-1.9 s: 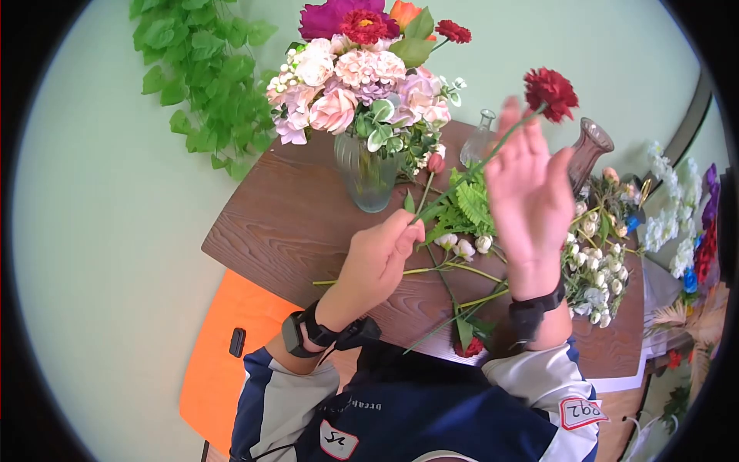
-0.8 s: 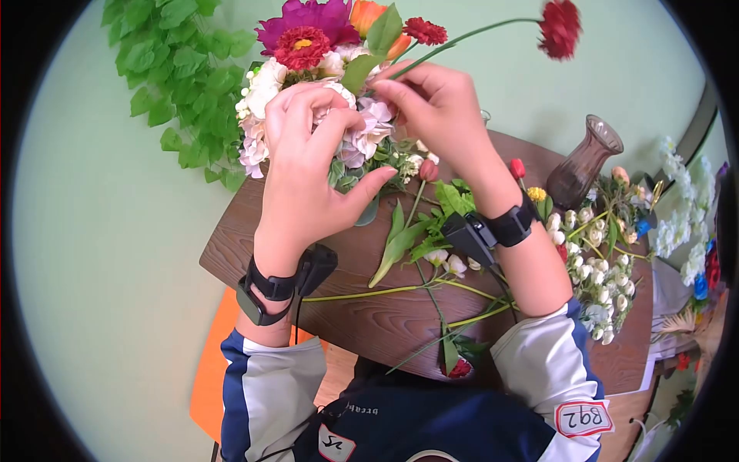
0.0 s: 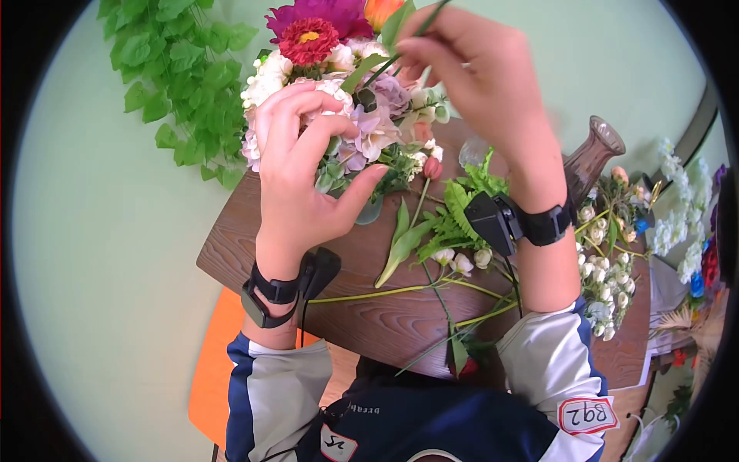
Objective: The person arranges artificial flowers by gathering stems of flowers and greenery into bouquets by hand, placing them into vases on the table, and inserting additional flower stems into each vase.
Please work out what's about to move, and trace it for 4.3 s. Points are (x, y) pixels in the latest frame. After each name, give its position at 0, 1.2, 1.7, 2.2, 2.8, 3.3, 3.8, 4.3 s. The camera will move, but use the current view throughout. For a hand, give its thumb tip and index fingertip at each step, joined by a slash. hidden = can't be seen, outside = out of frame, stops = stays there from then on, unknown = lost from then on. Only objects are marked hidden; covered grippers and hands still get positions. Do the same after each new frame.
dark red flower stem: (425, 25) outside (369, 18) (377, 10) (401, 5) (425, 67) (396, 58) (348, 72)
glass vase with pink mixed bouquet: (346, 127) (339, 134) (335, 138) (338, 130) (340, 132) (345, 130) (343, 128) (340, 123)
left hand: (371, 164)/(349, 133) (316, 151)/(307, 140) (327, 151)/(309, 137) (325, 151)/(307, 135) (327, 152)/(304, 132) (329, 156)/(307, 133) (329, 168)/(294, 145) (353, 178)/(318, 145)
right hand: (409, 49)/(403, 45) (394, 52)/(391, 49) (357, 81)/(348, 75) (362, 81)/(357, 74) (366, 83)/(363, 83) (387, 89)/(376, 79) (412, 59)/(400, 48) (440, 140)/(436, 131)

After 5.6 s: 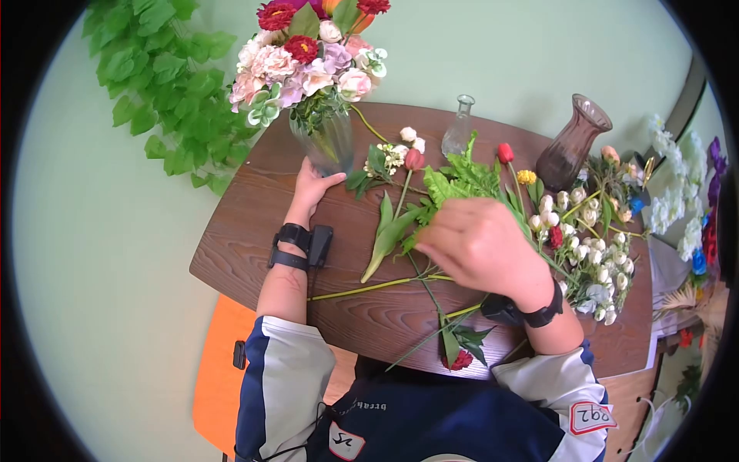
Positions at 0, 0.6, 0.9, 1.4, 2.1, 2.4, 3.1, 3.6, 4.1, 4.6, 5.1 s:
green fern bunch: (460, 185) (460, 185) (460, 185) (460, 185) (460, 185) (460, 185) (460, 185) (460, 185) (460, 185) (460, 185) (438, 171)
right hand: (429, 244)/(442, 243) (417, 298)/(415, 290) (422, 318)/(422, 312) (417, 300)/(419, 295) (442, 320)/(440, 315) (433, 321)/(433, 319) (636, 154)/(634, 136) (697, 182)/(695, 166) (431, 232)/(413, 226) (520, 233)/(514, 221) (488, 221)/(492, 208)

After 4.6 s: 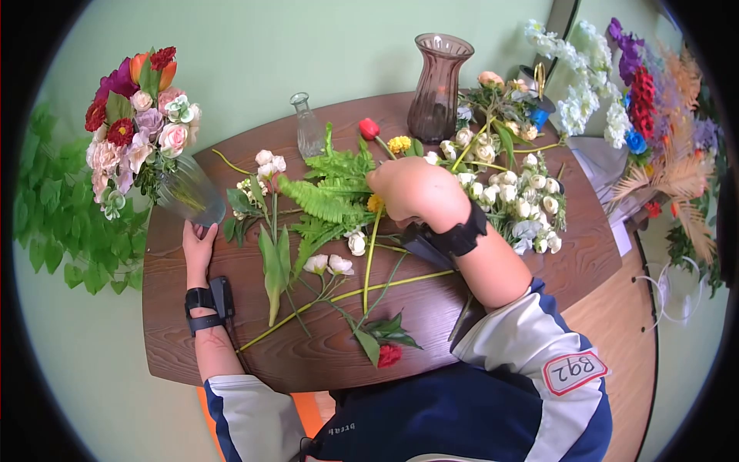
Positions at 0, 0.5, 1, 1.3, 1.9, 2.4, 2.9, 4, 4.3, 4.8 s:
purple ribbed glass vase: (438, 89) (438, 89) (438, 89) (438, 89) (437, 88) (439, 101) (422, 128) (429, 138) stops
green fern bunch: (329, 191) (291, 188) (283, 229) stops
white rose bunch with gray leaves: (525, 225) (525, 225) (525, 225) (525, 225) (525, 225) (525, 225) (525, 225) (525, 225) (527, 234) (547, 226)
white bud sprig with curved stem: (435, 174) (435, 174) (371, 161) (362, 191) (393, 241) stops
red tulip with leaves: (375, 136) (375, 136) (394, 194) (392, 190) (401, 210) stops
left hand: (214, 224)/(196, 214) (214, 226)/(197, 213) (213, 225)/(198, 217) (213, 225)/(197, 218) (213, 226)/(192, 216) (212, 226)/(194, 218) (213, 226)/(196, 218) (212, 227)/(195, 212) (191, 240)/(190, 224) (329, 285)/(331, 251)
right hand: (401, 211)/(390, 201) (355, 219)/(354, 202) (383, 165)/(365, 153) (381, 167)/(367, 145) (446, 84)/(455, 51) (449, 71)/(456, 67) (436, 104)/(438, 96) (569, 144)/(563, 136) (486, 290)/(486, 264) (502, 265)/(502, 254)

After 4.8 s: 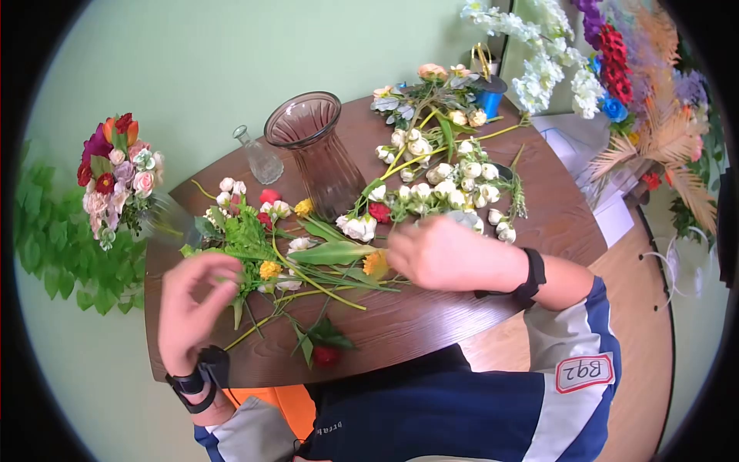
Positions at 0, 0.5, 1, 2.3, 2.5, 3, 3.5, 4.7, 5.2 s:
white rose bunch with gray leaves: (462, 219) (360, 137) (352, 146) (145, 157) (154, 153) (177, 137) (191, 140) (104, 211) (80, 230)
white bud sprig with yellow-green stem: hidden hidden hidden (344, 159) (334, 104) (397, 91) (318, 109) (397, 183) (375, 175)
left hand: (228, 289)/(231, 263) (309, 184)/(336, 186) (342, 226)/(352, 215) (206, 188)/(207, 210) (192, 181)/(211, 215) (213, 176)/(229, 202) (255, 189)/(248, 201) (158, 198)/(164, 234) (126, 207)/(135, 246)
right hand: (415, 266)/(411, 255) (356, 241)/(333, 229) (428, 110)/(439, 109) (437, 123)/(449, 114) (469, 87)/(471, 70) (464, 71)/(466, 69) (427, 98)/(419, 83) (483, 126)/(468, 117) (460, 137)/(449, 131)

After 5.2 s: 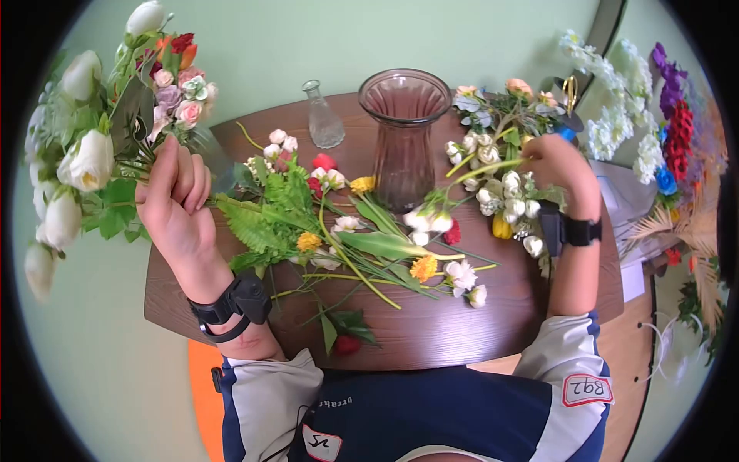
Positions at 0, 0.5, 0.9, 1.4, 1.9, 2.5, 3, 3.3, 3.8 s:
white rose bunch with gray leaves: (98, 156) (108, 143) (137, 127) (70, 172) (54, 251) (82, 156) (208, 104) (353, 110) (324, 71)
white rose bunch with gray leaves: (514, 202) (514, 202) (514, 202) (518, 195) (510, 146) (550, 122) (585, 110) (589, 113) (340, 143)
white bud sprig with yellow-green stem: (468, 182) (450, 114) (441, 213) (417, 255) (417, 255) (417, 255) (417, 255) (417, 255) hidden
left hand: (168, 138)/(169, 189) (179, 136)/(179, 181) (205, 129)/(201, 164) (119, 158)/(129, 195) (83, 202)/(102, 234) (144, 141)/(161, 176) (297, 133)/(340, 135) (390, 175)/(415, 160) (325, 159)/(321, 151)
right hand: (538, 166)/(529, 155) (557, 131)/(555, 114) (526, 179)/(496, 162) (546, 186)/(545, 179) (536, 154)/(551, 143) (592, 146)/(570, 117) (572, 113)/(576, 88) (515, 112)/(536, 72) (360, 191)/(346, 156)

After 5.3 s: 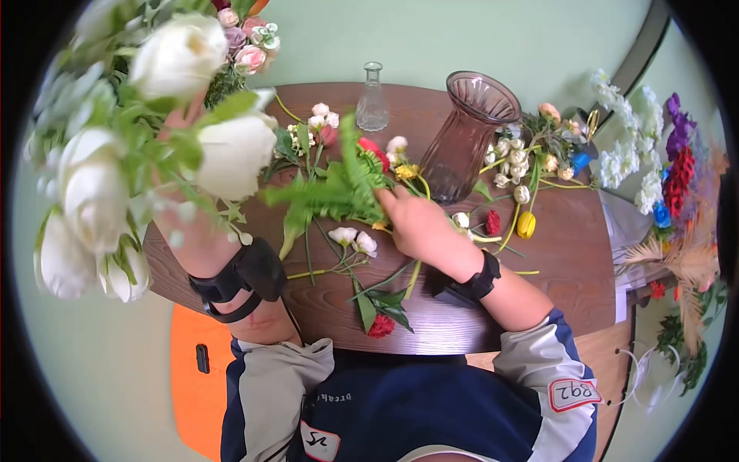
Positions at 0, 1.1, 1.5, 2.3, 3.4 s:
green fern bunch: (335, 187) (352, 172) stops
white rose bunch with gray leaves: (133, 144) (241, 56) (257, 54) (246, 55) (416, 121)
white rose bunch with gray leaves: (150, 162) (262, 76) (278, 76) (273, 77) (443, 178)
yellow tulip: (527, 221) (527, 221) (527, 221) (538, 103) hidden
small white bud bunch: (509, 158) (509, 158) (509, 158) (541, 133) (568, 55)
left hand: (189, 89)/(182, 100) (232, 100)/(214, 90) (238, 100)/(219, 87) (232, 103)/(212, 89) (391, 161)/(419, 141)
right hand: (396, 234)/(380, 196) (489, 205)/(491, 186) (538, 167)/(537, 154) (582, 137)/(577, 135) (510, 149)/(513, 122)

